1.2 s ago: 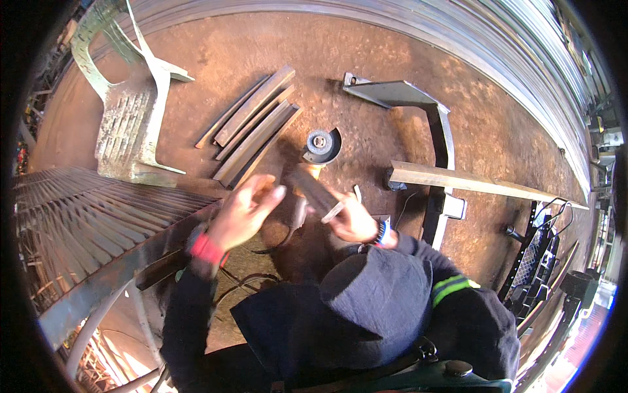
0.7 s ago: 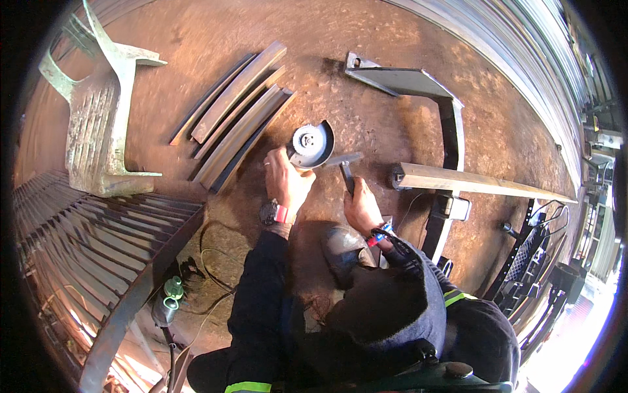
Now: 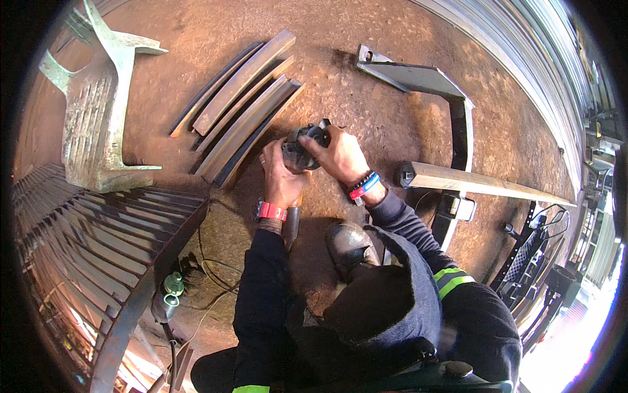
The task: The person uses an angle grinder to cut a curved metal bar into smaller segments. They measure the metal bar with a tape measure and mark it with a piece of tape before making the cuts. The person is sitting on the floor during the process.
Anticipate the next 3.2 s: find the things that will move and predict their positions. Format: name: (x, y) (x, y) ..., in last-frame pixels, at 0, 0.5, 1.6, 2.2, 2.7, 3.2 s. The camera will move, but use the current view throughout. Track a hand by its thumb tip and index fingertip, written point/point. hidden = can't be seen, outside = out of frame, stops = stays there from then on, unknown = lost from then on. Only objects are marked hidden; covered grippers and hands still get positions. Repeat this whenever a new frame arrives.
angle grinder: (299, 160) (301, 158) (282, 164) (282, 163) (276, 166) (275, 171)
metal hammer: hidden hidden (347, 166) (326, 148) (348, 128) (359, 115)
left hand: (305, 172)/(286, 139) (306, 174)/(287, 138) (280, 176)/(270, 147) (281, 173)/(272, 146) (275, 175)/(268, 148) (275, 179)/(266, 152)
right hand: (304, 146)/(321, 134) (303, 145)/(327, 136) (342, 166)/(339, 161) (324, 138)/(320, 141) (331, 131)/(326, 136) (346, 120)/(352, 107)

